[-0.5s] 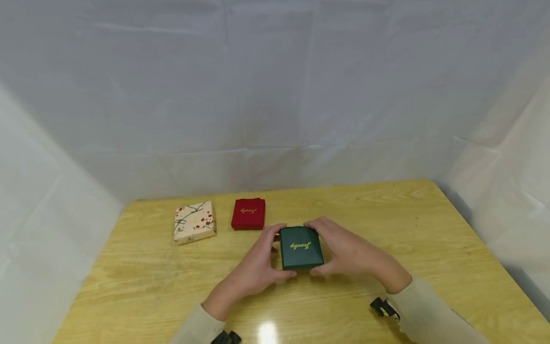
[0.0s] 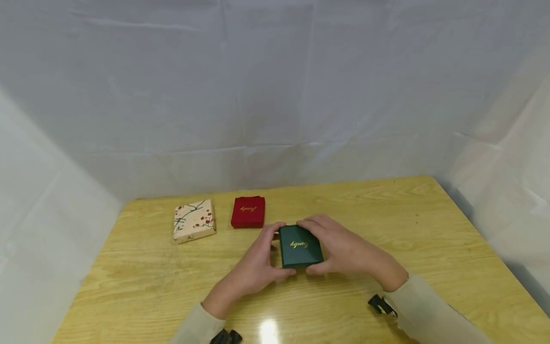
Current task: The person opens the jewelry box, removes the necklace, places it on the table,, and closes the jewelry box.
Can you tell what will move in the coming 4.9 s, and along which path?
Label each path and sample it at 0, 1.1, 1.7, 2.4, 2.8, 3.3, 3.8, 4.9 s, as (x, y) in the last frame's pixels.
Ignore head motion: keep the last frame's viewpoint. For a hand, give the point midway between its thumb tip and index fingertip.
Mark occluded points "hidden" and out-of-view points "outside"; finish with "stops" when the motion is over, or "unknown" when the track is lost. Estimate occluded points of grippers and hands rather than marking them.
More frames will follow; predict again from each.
green jewelry box lid with gold lettering: (301, 245) (299, 246) (299, 244) (299, 243) (301, 240) (314, 235) (335, 232) (369, 244)
green jewelry box base with white interior: hidden hidden hidden hidden (296, 250) (295, 251) (295, 254) (295, 262)
black velvet insert pad: hidden hidden hidden hidden hidden (289, 247) (295, 251) (294, 259)
silver necklace: hidden hidden hidden hidden hidden (290, 245) (295, 252) (295, 261)
left hand: (284, 244) (283, 243) (282, 241) (281, 241) (282, 242) (281, 244) (279, 249) (278, 258)
right hand: (294, 243) (294, 245) (293, 244) (293, 242) (296, 241) (308, 234) (328, 230) (357, 241)

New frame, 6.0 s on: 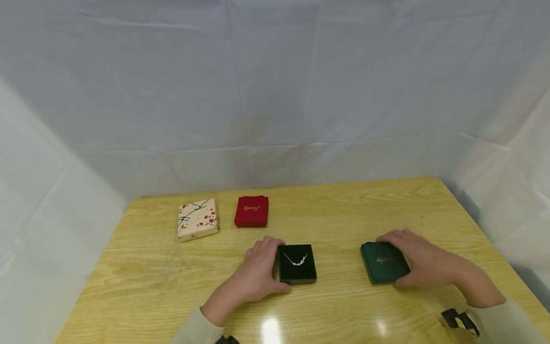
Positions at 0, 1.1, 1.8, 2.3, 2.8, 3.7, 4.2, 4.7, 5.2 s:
right hand: (371, 260) (366, 256) (316, 251) (299, 253) (300, 254) (299, 253) (299, 248) (298, 253) (297, 252)

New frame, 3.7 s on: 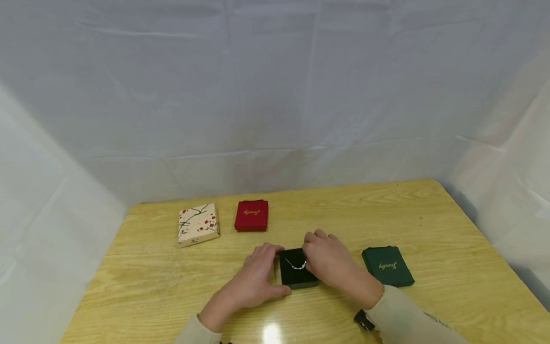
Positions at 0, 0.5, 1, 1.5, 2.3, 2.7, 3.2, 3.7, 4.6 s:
black velvet insert pad: (297, 266) (297, 266) (298, 267) (298, 267) (298, 258) (298, 253) (297, 254) (294, 253) (292, 254)
silver necklace: (298, 268) (299, 267) (299, 271) (299, 273) (299, 261) (299, 257) (297, 258) stops
left hand: (280, 265) (280, 265) (280, 265) (280, 265) (279, 259) (279, 250) (280, 250) (277, 250) (276, 248)
right hand: (299, 256) (299, 251) (299, 256) (297, 255) (299, 242) (300, 236) (298, 236) (298, 236) (291, 258)

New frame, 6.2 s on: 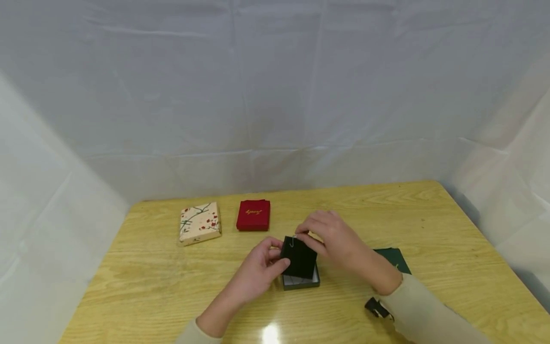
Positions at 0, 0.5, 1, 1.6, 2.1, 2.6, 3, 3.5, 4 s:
silver necklace: (293, 239) (293, 234) (294, 230) (300, 229) (304, 230) (311, 229) (313, 228) stops
right hand: (290, 235) (286, 227) (284, 225) (290, 225) (300, 221) (309, 218) (311, 217) (311, 214) (312, 212)

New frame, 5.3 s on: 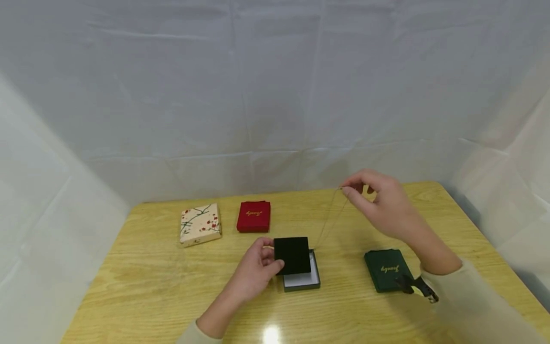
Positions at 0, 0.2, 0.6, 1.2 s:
silver necklace: (332, 216) (335, 215) (337, 214) (352, 204)
right hand: (333, 190) (338, 187) (345, 182) (347, 177)

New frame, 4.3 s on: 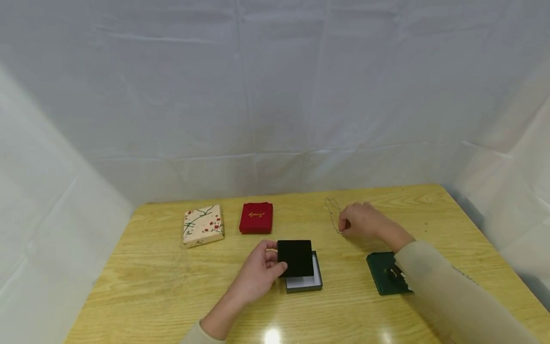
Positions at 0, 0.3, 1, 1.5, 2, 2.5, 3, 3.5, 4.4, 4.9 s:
black velvet insert pad: (295, 258) (295, 258) (295, 257) (298, 254) (301, 253) (302, 256) (305, 256) (311, 259) (315, 264) (313, 266)
left hand: (277, 253) (277, 253) (277, 251) (279, 249) (282, 248) (282, 250) (278, 247) (279, 252) (282, 265) (283, 267)
right hand: (332, 231) (332, 232) (328, 228) (315, 239) (302, 249) (297, 254) (300, 255) (305, 258) (308, 263) (307, 267)

